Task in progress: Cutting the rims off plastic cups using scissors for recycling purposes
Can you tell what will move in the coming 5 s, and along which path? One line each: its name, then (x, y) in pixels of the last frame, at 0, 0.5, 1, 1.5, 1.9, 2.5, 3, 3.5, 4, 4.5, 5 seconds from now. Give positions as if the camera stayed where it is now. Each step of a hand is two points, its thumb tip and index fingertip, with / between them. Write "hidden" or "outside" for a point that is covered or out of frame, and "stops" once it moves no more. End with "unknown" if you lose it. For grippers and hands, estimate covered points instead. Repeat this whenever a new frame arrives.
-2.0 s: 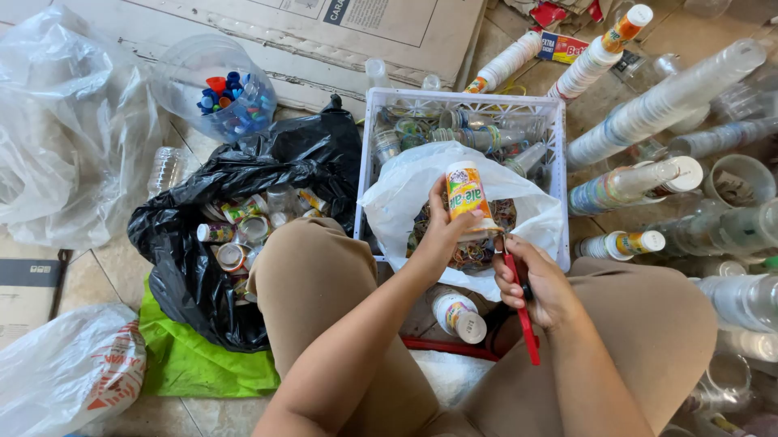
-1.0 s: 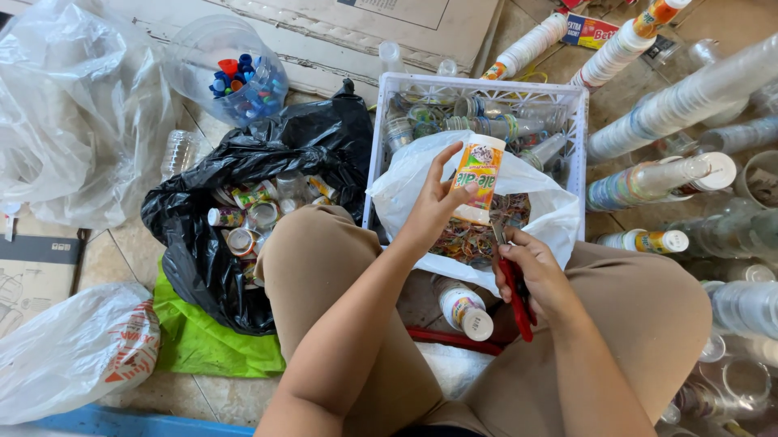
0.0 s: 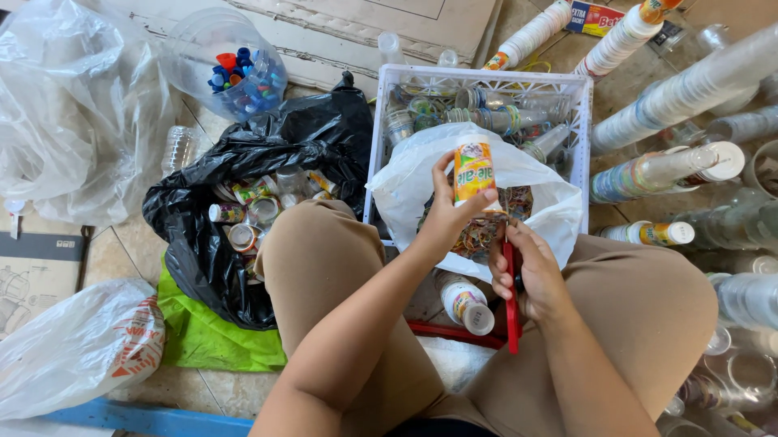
orange-labelled plastic cup: (474, 175) (466, 166) (470, 168) (477, 174) (478, 176) (475, 182) (479, 187) (462, 171) (451, 165) (473, 173) (491, 172)
red-handled cutter: (511, 291) (514, 295) (516, 295) (518, 295) (518, 292) (513, 295) (511, 286) (526, 283) (536, 255) (539, 261) (530, 286)
left hand: (490, 191)/(454, 150) (482, 180)/(442, 144) (488, 186)/(447, 143) (495, 189)/(455, 146) (497, 189)/(456, 149) (503, 200)/(454, 154) (503, 209)/(457, 159) (500, 194)/(435, 148) (472, 180)/(419, 141) (473, 177)/(450, 147) (491, 193)/(472, 137)
right hand: (511, 224)/(500, 232) (513, 224)/(502, 234) (510, 225)/(500, 235) (516, 226)/(504, 236) (515, 224)/(504, 234) (515, 229)/(503, 240) (518, 222)/(505, 244) (533, 221)/(522, 246) (498, 247)/(529, 238) (554, 215)/(537, 212) (532, 236)/(523, 236)

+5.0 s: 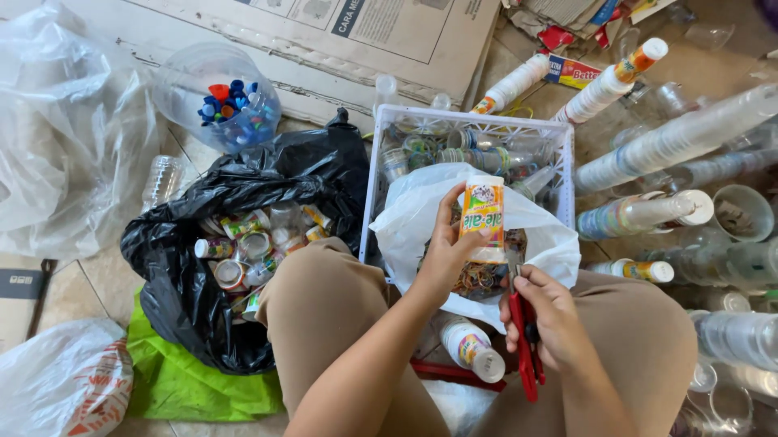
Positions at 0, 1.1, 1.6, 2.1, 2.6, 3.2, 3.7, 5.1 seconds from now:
left hand: (484, 240)/(464, 184) (498, 233)/(469, 179) (495, 230)/(463, 177) (486, 230)/(451, 183) (486, 232)/(454, 188) (491, 233)/(455, 186) (486, 242)/(453, 200) (495, 232)/(443, 201)

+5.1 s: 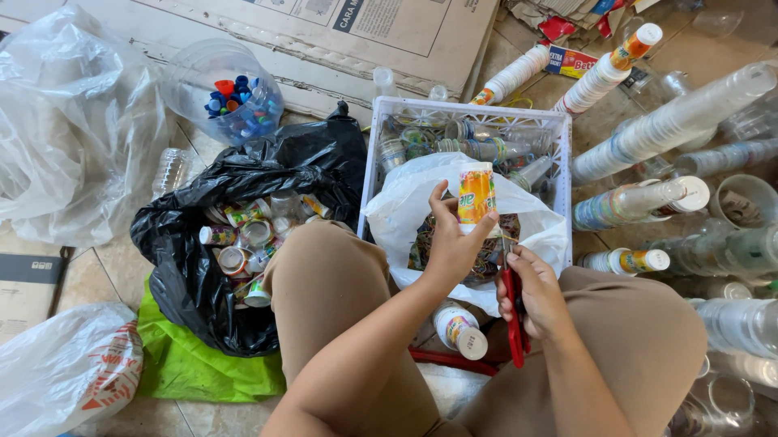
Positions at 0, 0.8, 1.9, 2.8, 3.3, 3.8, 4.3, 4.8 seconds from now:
orange-labelled plastic cup: (477, 199) (474, 196) (473, 224) (515, 234) (502, 256) (469, 216) (460, 211) (462, 213)
red-handled cutter: (513, 306) (515, 296) (517, 268) (530, 287) (521, 291) (506, 251) (497, 262) (501, 262)
left hand: (494, 213)/(444, 183) (496, 205)/(441, 177) (478, 209)/(442, 202) (389, 376)/(381, 349) (503, 290)/(526, 189) (490, 221)/(474, 181) (479, 204)/(476, 185) (484, 207)/(471, 186)
right hand: (514, 255)/(504, 262) (516, 249)/(506, 256) (494, 257)/(504, 247) (545, 250)/(541, 245) (529, 258)/(519, 253) (504, 249)/(488, 244) (477, 262)/(485, 235) (481, 257)/(489, 233)

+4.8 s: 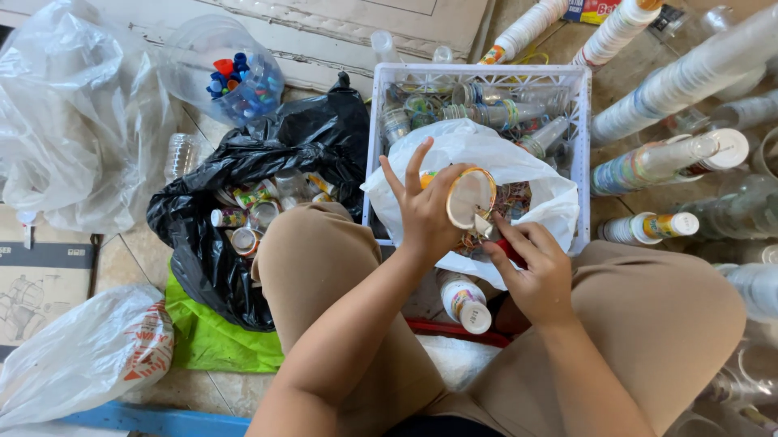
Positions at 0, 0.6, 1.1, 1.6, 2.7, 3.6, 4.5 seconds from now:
orange-labelled plastic cup: (461, 195) (467, 198) (482, 208) (490, 220) (480, 264) (478, 208) (484, 312)
red-handled cutter: (506, 246) (532, 241) (535, 237) (555, 223) (549, 219) (527, 256) (553, 259)
left hand: (485, 188)/(470, 166) (499, 209)/(475, 168) (492, 200)/(500, 186) (493, 232)/(501, 194) (479, 308)/(501, 256) (492, 235)/(489, 177) (482, 334)/(491, 286)
right hand: (484, 242)/(492, 216) (493, 236)/(509, 216) (500, 226)/(507, 240) (531, 205)/(534, 221) (521, 204)/(527, 216) (541, 219)/(517, 235) (603, 215)/(554, 235)

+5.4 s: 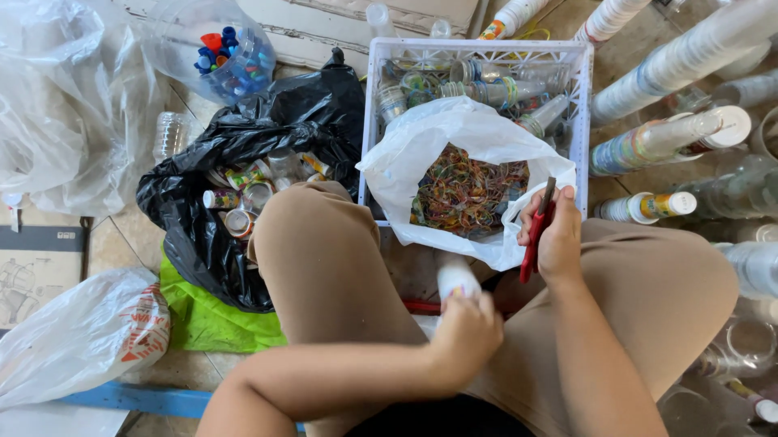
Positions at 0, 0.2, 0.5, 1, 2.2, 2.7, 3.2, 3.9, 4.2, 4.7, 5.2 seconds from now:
orange-labelled plastic cup: (461, 291) (441, 258) hidden hidden hidden (486, 265) stops
red-handled cutter: (536, 231) (538, 234) (538, 230) (503, 248) (523, 209) (574, 221) (573, 213) (568, 219) (556, 221) (561, 208) (556, 201)
green-labelled plastic cup: hidden hidden hidden hidden (262, 255) (262, 255) (272, 247) (221, 260) (331, 187) (504, 170) (493, 173)
short stack of nested white cups: (455, 277) (436, 259) (458, 270) hidden (462, 266) (476, 261) stops
left hand: (470, 319)/(470, 316) (468, 270)/(460, 259) (513, 308)/(503, 294) (551, 266)/(539, 263) (545, 284)/(524, 257) (269, 243)/(264, 234) (291, 250)/(259, 253) (205, 276)/(228, 249) (310, 175)/(357, 167) (502, 153)/(511, 170) (492, 155)/(490, 168)
right hand: (571, 189)/(533, 205) (574, 189)/(534, 211) (519, 199)/(525, 223) (437, 235)/(453, 227) (495, 192)/(513, 199) (575, 179)/(576, 182) (578, 166)/(585, 170) (579, 175)/(574, 180) (577, 190)/(573, 182) (582, 182)/(556, 187) (519, 202)/(538, 194)

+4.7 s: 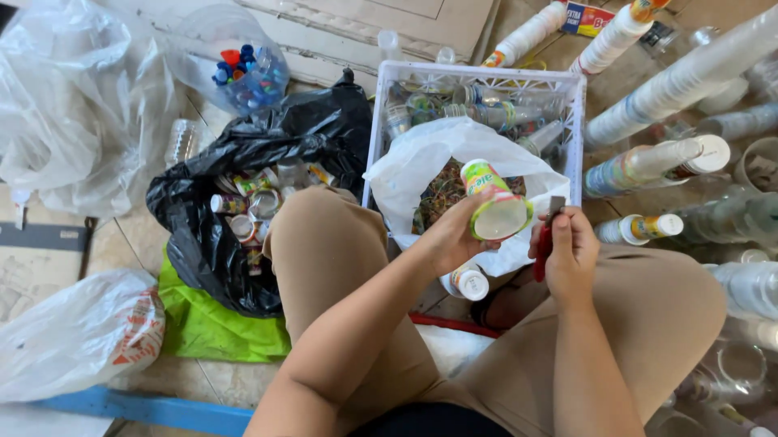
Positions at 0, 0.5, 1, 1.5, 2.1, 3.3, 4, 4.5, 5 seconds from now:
red-handled cutter: (547, 238) (542, 232) (556, 231) (545, 233) (546, 240) (515, 229) (520, 226) (521, 233) (517, 237)
green-labelled plastic cup: (492, 202) (482, 204) (486, 209) (479, 210) (486, 210) (469, 201) stops
left hand: (490, 186)/(499, 202) (481, 187)/(480, 199) (504, 203)/(482, 202) (489, 209)/(470, 202) (490, 201)/(484, 194) (474, 179)/(454, 190) (460, 173)/(438, 189) (457, 174)/(446, 185) (456, 174)/(446, 185)
right hand: (565, 214)/(541, 218) (507, 232)/(525, 225) (525, 214)/(542, 214) (518, 223)/(526, 227) (554, 219)/(549, 210) (505, 221)/(508, 220) (510, 221)/(510, 222) (509, 227)/(506, 230) (502, 230)/(500, 233)

